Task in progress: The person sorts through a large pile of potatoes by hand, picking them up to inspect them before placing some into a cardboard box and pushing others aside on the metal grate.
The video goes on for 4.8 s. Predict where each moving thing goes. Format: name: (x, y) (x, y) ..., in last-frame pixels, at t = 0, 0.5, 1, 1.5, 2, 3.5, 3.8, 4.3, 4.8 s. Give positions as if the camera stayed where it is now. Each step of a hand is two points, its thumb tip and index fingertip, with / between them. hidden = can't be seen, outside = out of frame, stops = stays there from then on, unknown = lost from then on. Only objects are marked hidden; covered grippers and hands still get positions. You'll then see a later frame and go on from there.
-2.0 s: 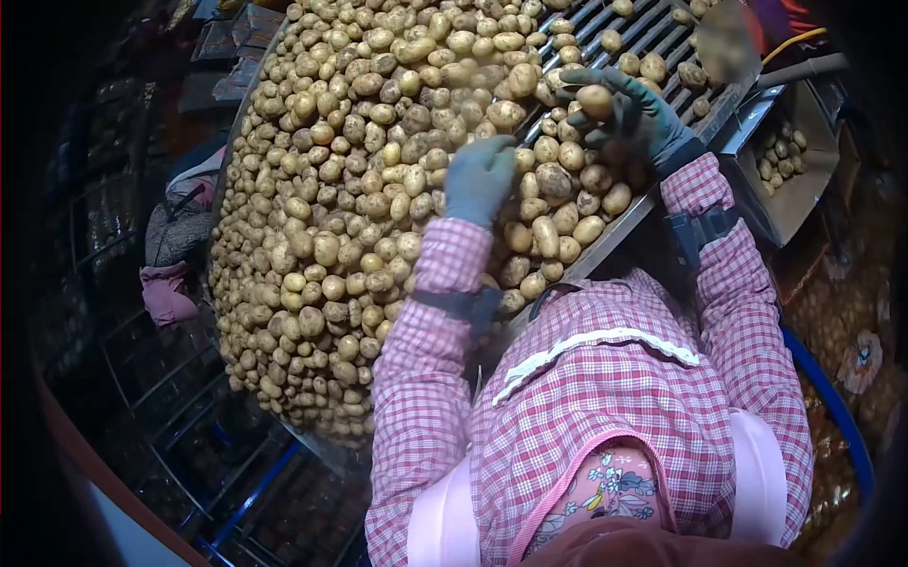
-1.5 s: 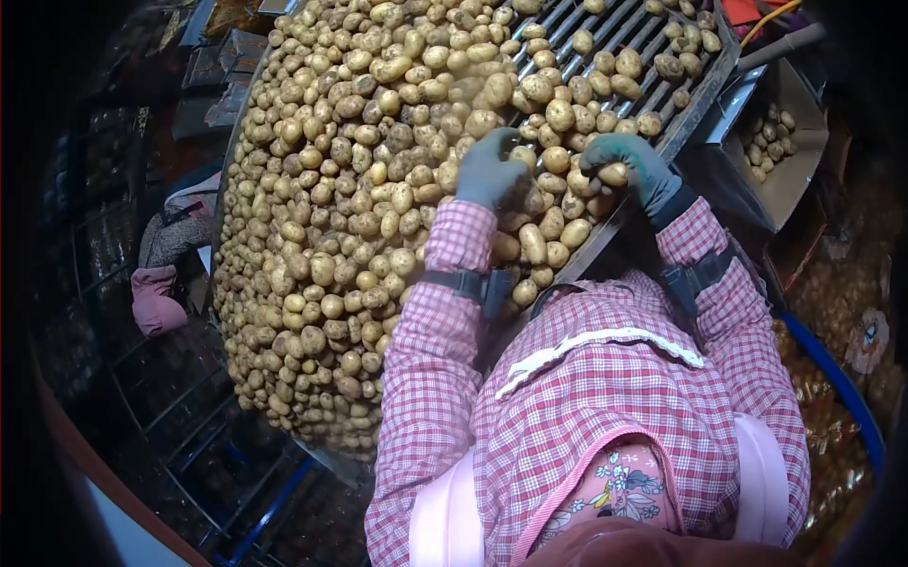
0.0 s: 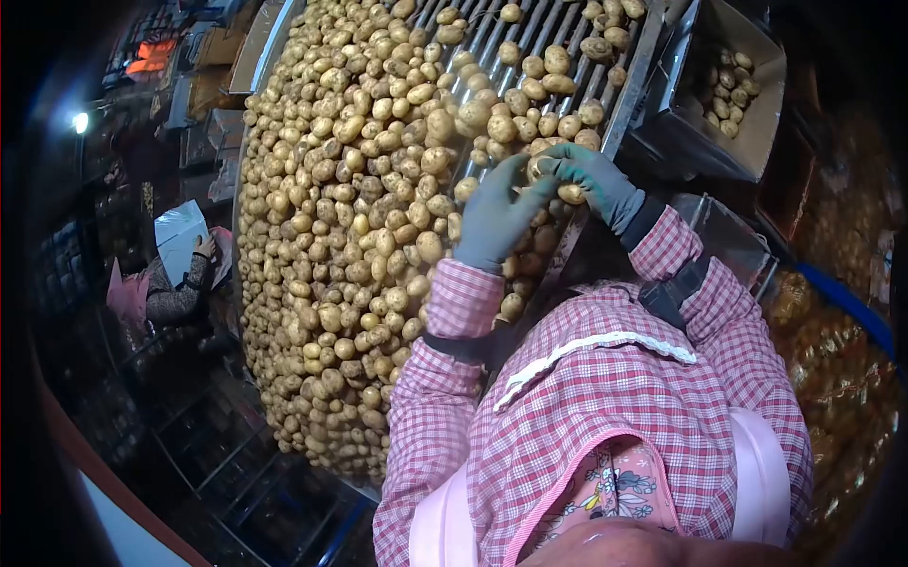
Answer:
yellow oval potato: (572, 193) (588, 207) (730, 139) hidden hidden hidden hidden hidden hidden
tan potato: (541, 169) (570, 168) (723, 104) hidden hidden hidden hidden hidden hidden
round yellow potato: hidden hidden hidden (499, 124) (559, 118) hidden hidden hidden hidden
left hand: (528, 176)/(520, 161) (552, 172)/(555, 167) (602, 220)/(605, 193) (439, 122)/(438, 107) (470, 127)/(461, 101) (591, 140)/(596, 131) (388, 121)/(376, 115) (469, 128)/(451, 111) (430, 114)/(416, 102)
right hand: (549, 164)/(536, 167) (566, 168)/(554, 163) (732, 100)/(722, 87) (512, 123)/(510, 97) (542, 84)/(525, 101) (769, 104)/(760, 91) (561, 73)/(550, 72) (431, 67)/(430, 68) (409, 80)/(410, 78)

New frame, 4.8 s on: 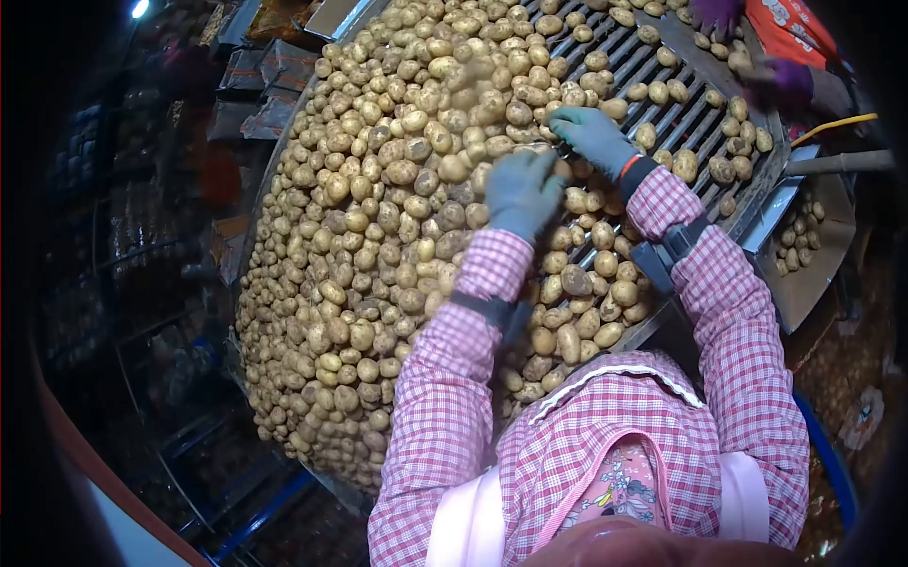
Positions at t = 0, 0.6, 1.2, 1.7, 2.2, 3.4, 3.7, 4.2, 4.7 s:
oblong yellow potato: hidden (585, 184) (605, 235) (614, 243) (629, 303) hidden hidden hidden hidden
tan potato: hidden hidden hidden (392, 154) (606, 266) hidden hidden hidden hidden
tan oval potato: hidden hidden hidden hidden hidden (344, 173) (474, 210) (537, 240) (561, 287)
speckled pale potato: hidden hidden hidden hidden hidden hidden hidden (413, 159) (530, 269)
left hand: (562, 178)/(550, 154) (536, 137)/(525, 113) (483, 151)/(479, 147) (415, 166)/(398, 161) (591, 271)/(593, 231) (355, 176)/(331, 173) (465, 197)/(452, 181) (426, 168)/(410, 154) (348, 216)/(322, 208)
right hand: (552, 125)/(547, 120) (577, 141)/(572, 136) (590, 214)/(569, 206) (597, 216)/(576, 216) (613, 272)/(591, 269) (602, 235)/(587, 224) (520, 205)/(506, 210) (527, 211)/(506, 214) (538, 271)/(518, 253)

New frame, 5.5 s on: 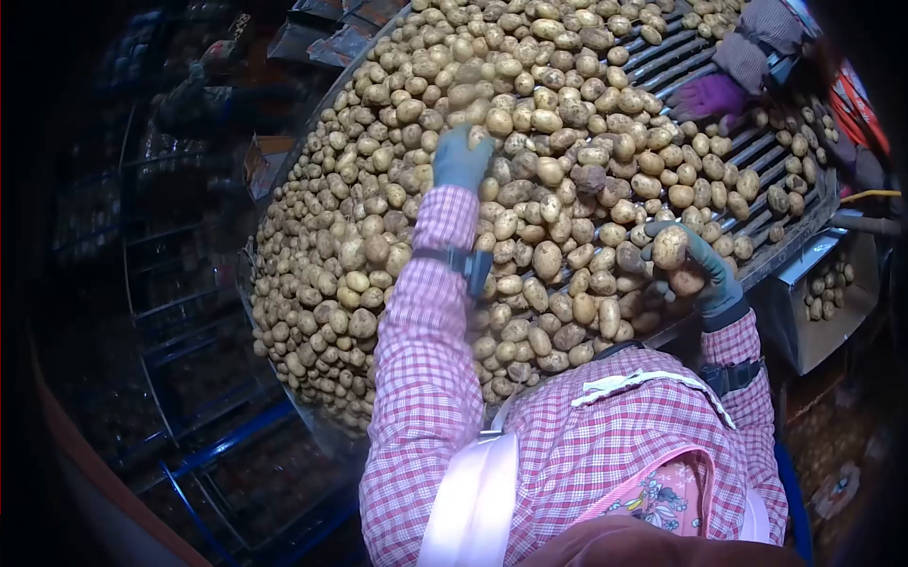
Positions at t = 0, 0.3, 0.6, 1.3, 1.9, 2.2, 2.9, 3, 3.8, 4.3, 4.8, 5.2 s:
tan oval potato: (687, 281) (681, 278) (683, 285) (823, 429) hidden hidden hidden hidden hidden hidden hidden hidden
speckled pale potato: (670, 247) (669, 243) (689, 249) (836, 416) hidden hidden hidden hidden hidden hidden hidden hidden
pale oval potato: (478, 137) (523, 157) (658, 243) (832, 402) hidden hidden hidden hidden hidden hidden hidden hidden
round tan potato: hidden hidden hidden hidden hidden hidden hidden hidden (565, 131) (618, 271) (585, 334) (591, 375)
brownish potato: hidden hidden hidden hidden hidden hidden hidden hidden hidden (375, 248) (523, 272) (575, 342)
left hand: (492, 141)/(470, 127) (513, 152)/(523, 138) (659, 257)/(652, 223) (725, 377)/(733, 359) (577, 188)/(571, 167) (483, 185)/(473, 168) (526, 123)/(518, 107) (545, 126)/(537, 111) (582, 140)/(559, 120) (409, 246)/(389, 232) (508, 264)/(534, 244) (556, 327)/(578, 313)
right hand: (691, 236)/(655, 226) (695, 234)/(653, 229) (717, 249)/(683, 232) (834, 425)/(842, 407) (653, 212)/(637, 204) (594, 214)/(581, 212) (598, 254)/(583, 246) (596, 257)/(581, 244) (639, 224)/(607, 237) (619, 259)/(598, 259) (587, 313)/(553, 305) (595, 343)/(567, 336)

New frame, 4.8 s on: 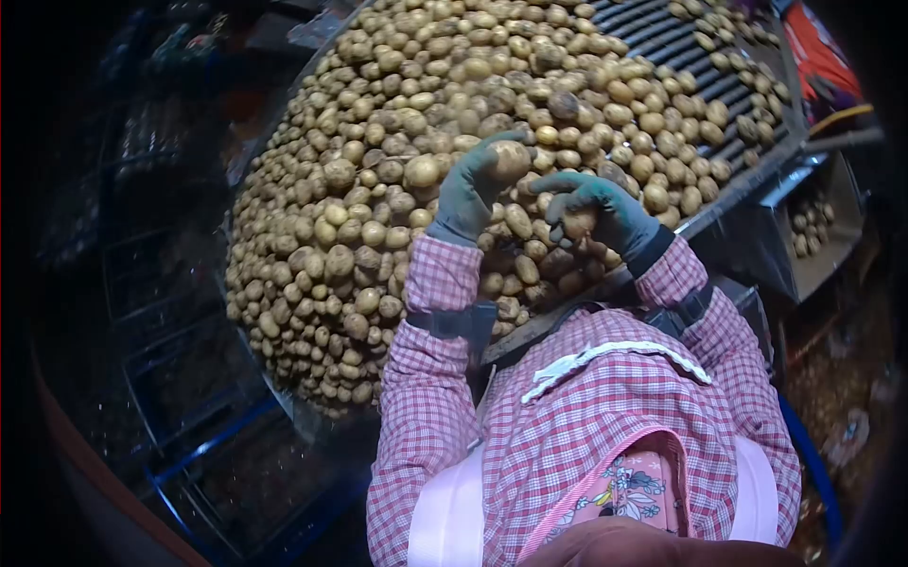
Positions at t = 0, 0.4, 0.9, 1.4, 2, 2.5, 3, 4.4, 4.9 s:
round tan potato: (577, 221) (588, 274) (736, 311) hidden hidden hidden hidden hidden hidden
brownish potato: (506, 162) (567, 237) (747, 281) hidden hidden hidden hidden hidden hidden
large yellow potato: (423, 172) (423, 172) (423, 172) (423, 172) (413, 175) (516, 305) (767, 321) hidden hidden
yellow oval potato: hidden hidden hidden hidden (379, 270) (494, 277) (798, 304) hidden hidden
left hand: (491, 149)/(515, 138) (546, 218)/(567, 208) (551, 230)/(567, 227) (397, 243)/(390, 231) (361, 250)/(357, 231) (477, 258)/(488, 230) (596, 255)/(614, 240) (369, 304)/(360, 295) (416, 284)/(377, 259)
right hand: (577, 195)/(540, 195) (589, 231)/(558, 234) (759, 289)/(745, 274) (736, 201)/(725, 185) (409, 187)/(404, 157) (495, 279)/(483, 272) (792, 301)/(795, 291) (434, 302)/(434, 293) (498, 246)/(485, 265)

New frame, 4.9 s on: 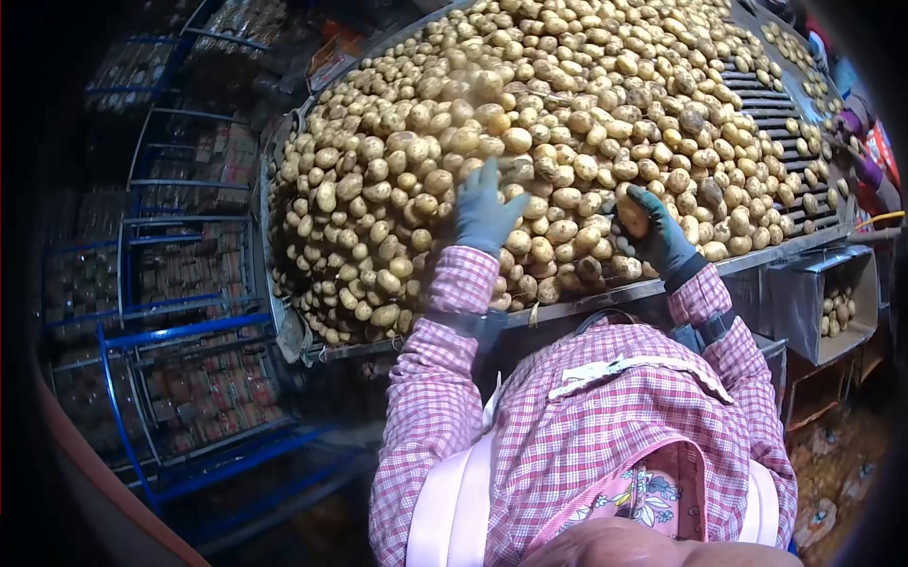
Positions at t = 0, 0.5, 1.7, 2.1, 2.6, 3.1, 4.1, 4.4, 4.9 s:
oblong tan potato: (633, 214) (681, 220) (737, 280) (828, 403) hidden hidden hidden hidden hidden
large pale potato: hidden (604, 118) (738, 232) (851, 387) hidden hidden hidden hidden hidden
tan oval potato: hidden hidden hidden hidden hidden hidden (705, 220) (726, 251) (798, 347)
round pale potato: hidden hidden hidden hidden hidden hidden (661, 158) (726, 218) (815, 327)
left hand: (534, 198)/(505, 160) (610, 147)/(580, 108) (724, 231)/(729, 202) (673, 219)/(678, 208) (646, 210)/(648, 202) (671, 153)/(660, 131) (644, 134)/(656, 141) (631, 168)/(645, 159) (588, 174)/(582, 142)
right hand: (634, 189)/(611, 204) (693, 194)/(666, 196) (758, 237)/(729, 230) (853, 388)/(851, 380) (729, 161)/(727, 156) (707, 171)/(705, 165) (708, 176)/(682, 178) (742, 208)/(715, 212) (830, 334)/(808, 317)

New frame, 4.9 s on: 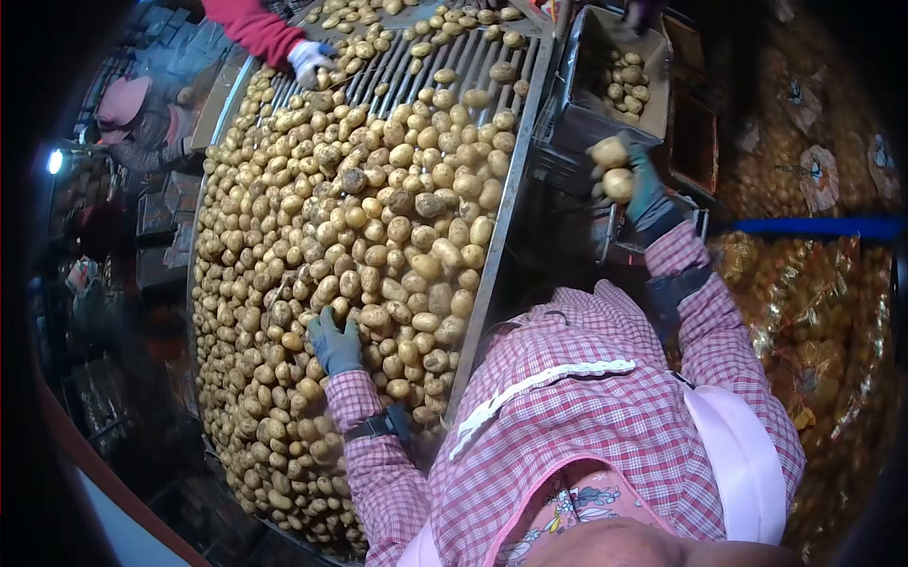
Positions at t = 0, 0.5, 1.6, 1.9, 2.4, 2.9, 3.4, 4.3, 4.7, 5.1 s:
tan oval potato: (619, 184) (645, 56) hidden hidden hidden hidden hidden hidden hidden hidden
round pale potato: (609, 152) (641, 79) hidden hidden hidden hidden hidden hidden hidden hidden
reddish brown potato: hidden hidden (427, 264) (432, 272) (436, 278) (433, 261) (476, 277) hidden hidden hidden
golden oval potato: hidden hidden (348, 283) (358, 322) (400, 321) (384, 300) (443, 271) hidden hidden hidden
left hand: (352, 321)/(326, 308) (343, 315)/(327, 308) (356, 293)/(335, 281) (341, 284)/(347, 276) (368, 268)/(400, 272) (362, 293)/(371, 272) (437, 260)/(425, 236) (313, 319)/(318, 311) (359, 393)/(348, 388) (374, 339)/(335, 341)
right hand: (626, 134)/(594, 154) (652, 50)/(646, 50) (404, 254)/(395, 259) (401, 257)/(394, 265) (406, 251)/(397, 262) (420, 226)/(407, 251) (455, 275)/(420, 272) (472, 151)/(464, 149) (360, 245)/(346, 226) (401, 337)/(394, 335)

